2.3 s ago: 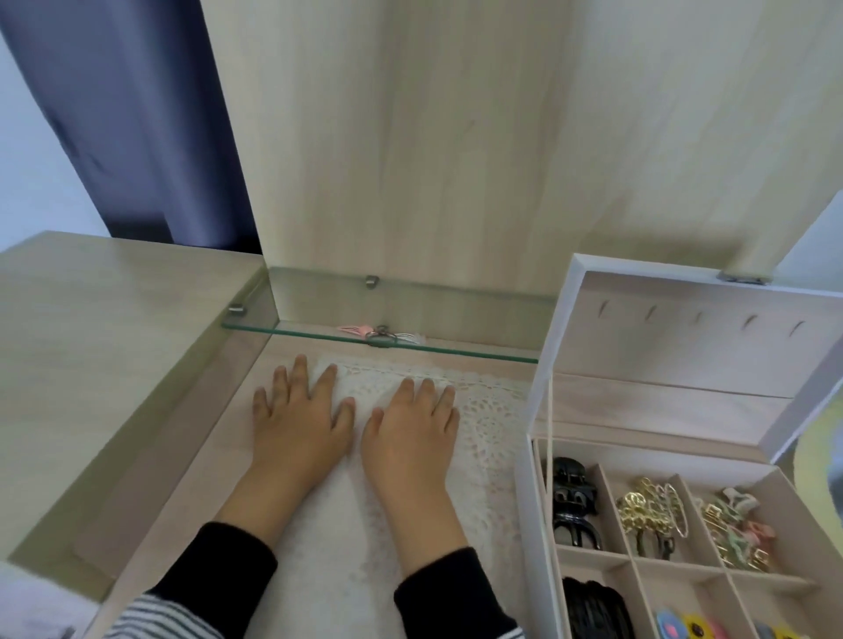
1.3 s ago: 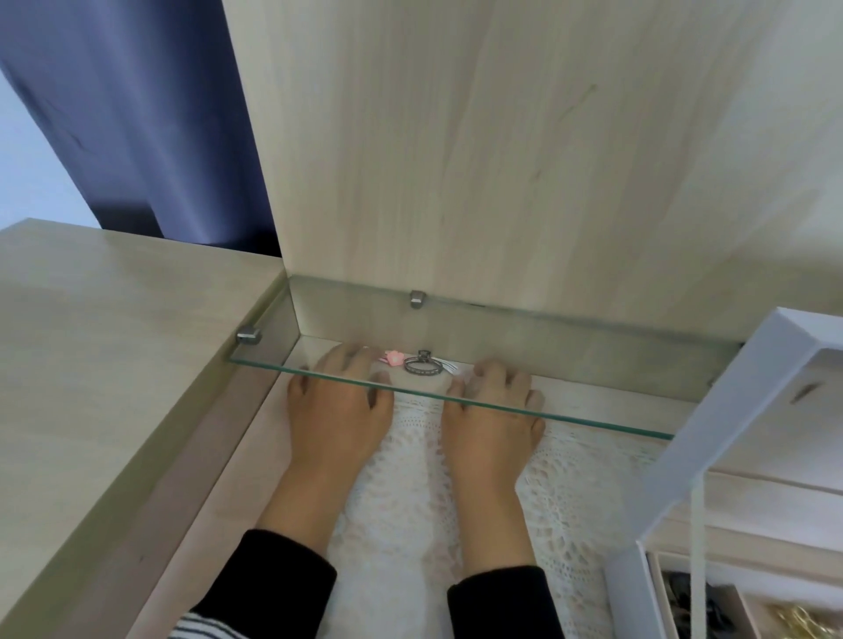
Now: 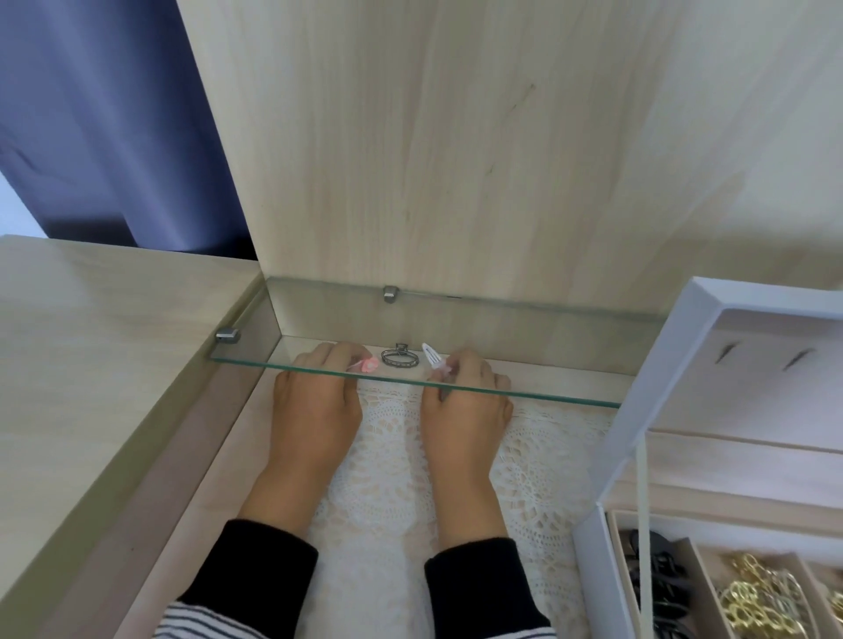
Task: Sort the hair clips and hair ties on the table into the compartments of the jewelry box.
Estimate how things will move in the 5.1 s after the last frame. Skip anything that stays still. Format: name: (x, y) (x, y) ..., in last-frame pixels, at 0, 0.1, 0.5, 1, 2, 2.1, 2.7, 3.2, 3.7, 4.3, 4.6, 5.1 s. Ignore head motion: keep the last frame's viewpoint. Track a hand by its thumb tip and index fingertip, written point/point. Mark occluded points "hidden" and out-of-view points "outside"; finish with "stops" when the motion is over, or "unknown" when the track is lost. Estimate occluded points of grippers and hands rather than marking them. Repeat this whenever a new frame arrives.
pink flower snap clip: (365, 365) (356, 359) (364, 398) (408, 454) outside outside outside outside outside stops
pale pink and white snap clip: (436, 360) (438, 363) (454, 425) (576, 481) outside outside outside outside outside stops
left hand: (341, 374)/(363, 361) (338, 368)/(355, 355) (350, 407)/(361, 385) (413, 461)/(420, 447) outside outside outside outside outside/(838, 624) (594, 611)/(551, 480) (441, 549)/(411, 447) (358, 454)/(336, 398)
right hand: (444, 372)/(446, 371) (447, 375)/(445, 376) (450, 424)/(446, 407) (445, 489)/(433, 457) outside outside outside outside outside (652, 611)/(664, 521) (538, 577)/(556, 496) (413, 478)/(441, 420)

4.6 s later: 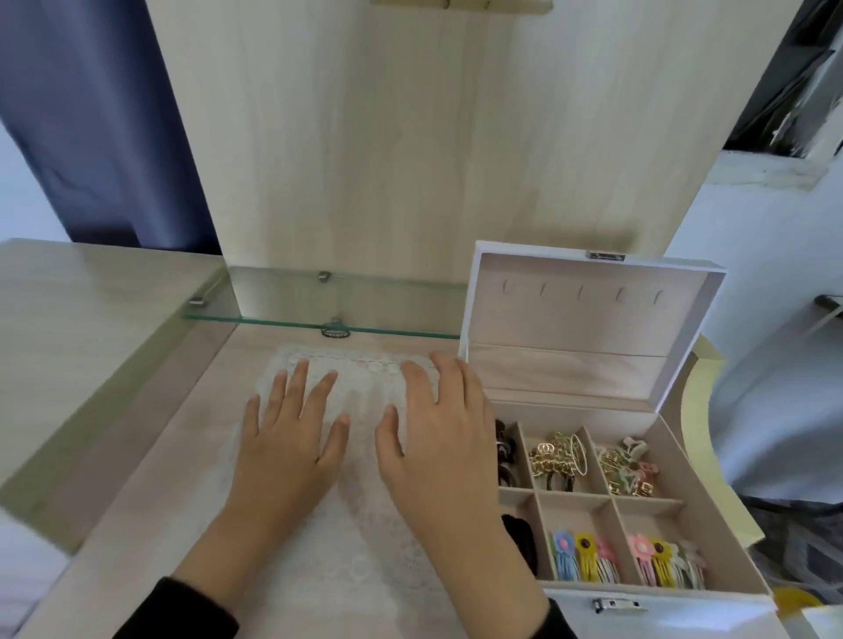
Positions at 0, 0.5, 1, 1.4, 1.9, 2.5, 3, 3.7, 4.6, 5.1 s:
dark metal claw clip: (336, 329) (336, 329) (336, 329) (332, 328) (335, 337) (324, 350) (330, 368) (373, 379) (549, 429) (541, 438)
left hand: (341, 418)/(331, 372) (297, 389)/(282, 353) (295, 370)/(285, 336) (293, 370)/(286, 337) (294, 369)/(286, 337) (296, 372)/(288, 338) (296, 379)/(301, 363) (404, 420)/(405, 407) (464, 383)/(468, 359) (461, 383)/(471, 358)
right hand: (394, 416)/(408, 373) (335, 398)/(358, 361) (336, 348)/(345, 318) (336, 351)/(335, 323) (332, 344)/(348, 322) (329, 343)/(332, 345) (334, 374)/(338, 363) (377, 376)/(378, 369) (554, 415)/(542, 416) (547, 432)/(531, 424)

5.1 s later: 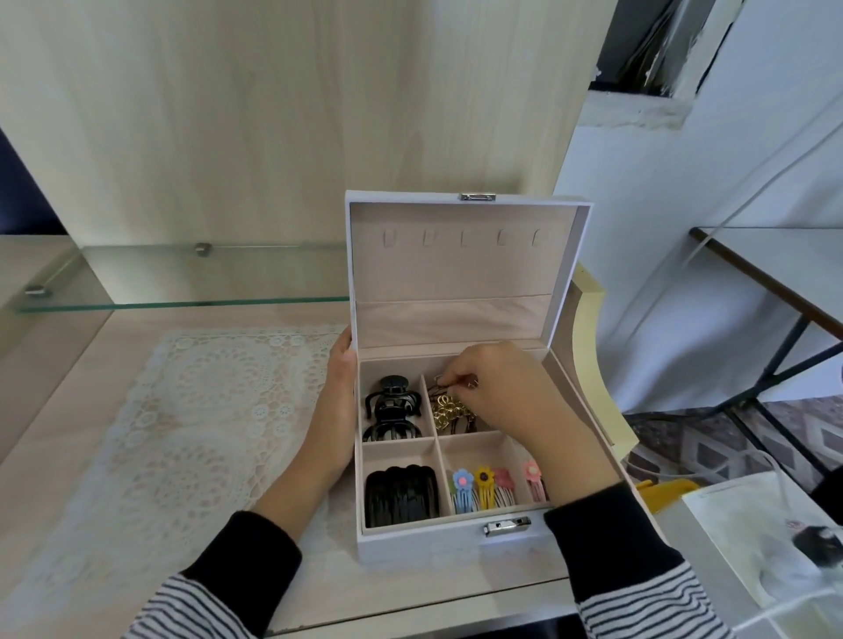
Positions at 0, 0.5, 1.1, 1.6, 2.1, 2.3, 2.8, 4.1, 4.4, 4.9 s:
left hand: (353, 344)/(368, 318) (353, 341)/(354, 314) (361, 354)/(340, 305) (384, 380)/(351, 304) (385, 380)/(350, 303) (385, 381)/(350, 302) (459, 420)/(485, 407) (461, 420)/(480, 416) (439, 422)/(459, 415) (390, 368)/(398, 341)
right hand: (448, 381)/(433, 375) (449, 408)/(440, 383) (453, 412)/(441, 393) (473, 403)/(472, 401) (486, 395)/(465, 373) (485, 397)/(469, 367) (534, 441)/(527, 444) (586, 431)/(555, 413) (589, 442)/(565, 455) (583, 352)/(567, 349)

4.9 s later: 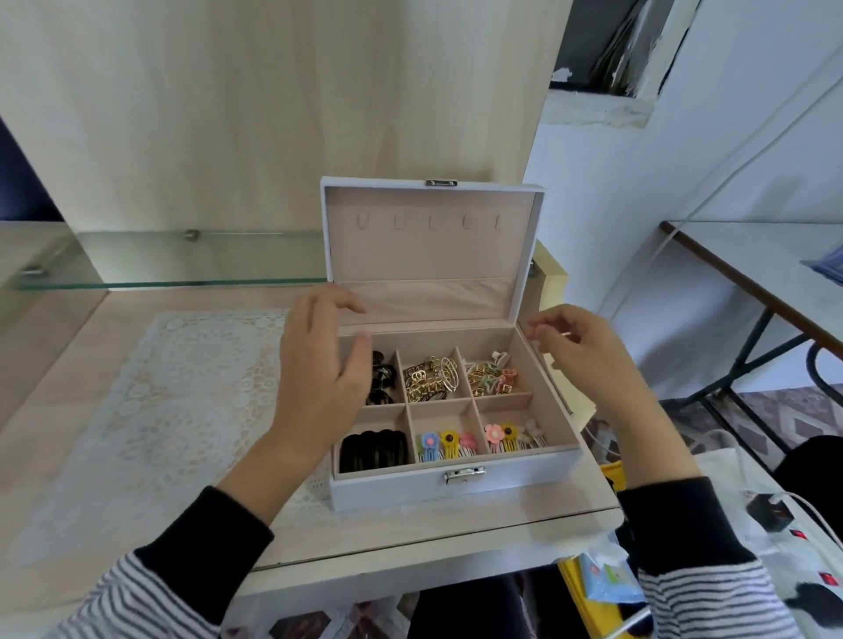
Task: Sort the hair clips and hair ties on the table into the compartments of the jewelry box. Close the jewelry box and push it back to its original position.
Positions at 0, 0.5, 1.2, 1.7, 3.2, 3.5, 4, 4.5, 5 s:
white jewelry box: (437, 356) (437, 356) (437, 356) (449, 367) (458, 400) stops
left hand: (361, 335)/(368, 310) (307, 249)/(366, 252) (316, 246)/(337, 248) (299, 279)/(306, 278) (341, 342)/(329, 315) (339, 345)/(333, 327) (337, 369)/(324, 325) (372, 401)/(334, 329) (374, 406)/(332, 331)
right hand: (538, 325)/(524, 322) (539, 239)/(503, 276) (527, 224)/(489, 261) (549, 260)/(518, 278) (555, 342)/(522, 331) (554, 355)/(524, 331) (548, 374)/(527, 341) (542, 392)/(519, 347) (543, 397)/(515, 351)

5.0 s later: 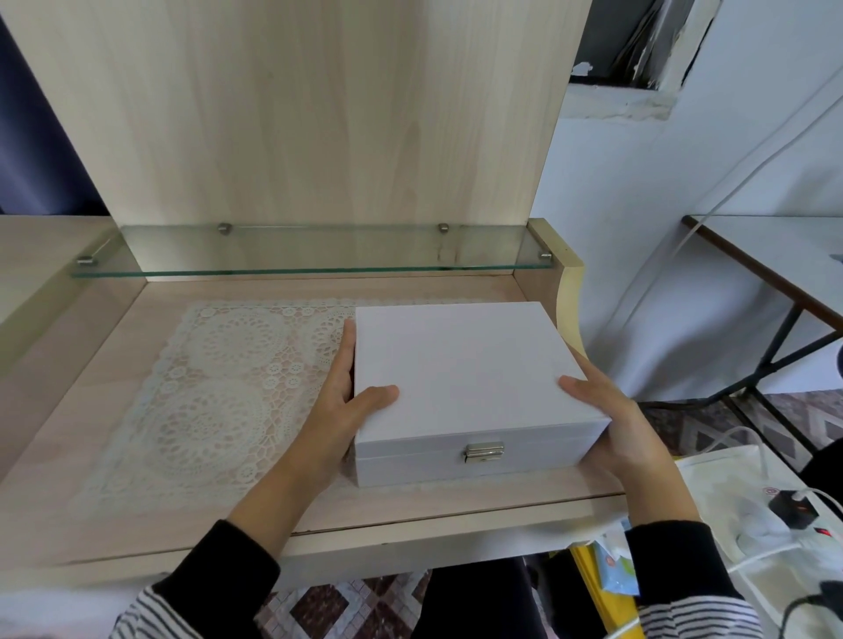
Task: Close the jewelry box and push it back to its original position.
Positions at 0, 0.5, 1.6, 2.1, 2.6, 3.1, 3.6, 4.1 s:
white jewelry box: (472, 390) (474, 391) (464, 341) (460, 311) (452, 297) (454, 298) (465, 298) (462, 296)
left hand: (397, 387)/(357, 318) (386, 380)/(356, 341) (379, 325)/(374, 298) (378, 295)/(388, 276) (377, 286)/(395, 277) (378, 283)/(398, 282) (392, 288)/(409, 272) (439, 304)/(408, 264)
right hand: (561, 381)/(533, 339) (573, 375)/(539, 361) (547, 323)/(527, 320) (536, 294)/(525, 297) (530, 281)/(515, 285) (542, 286)/(518, 283) (553, 273)/(544, 301) (483, 308)/(524, 279)

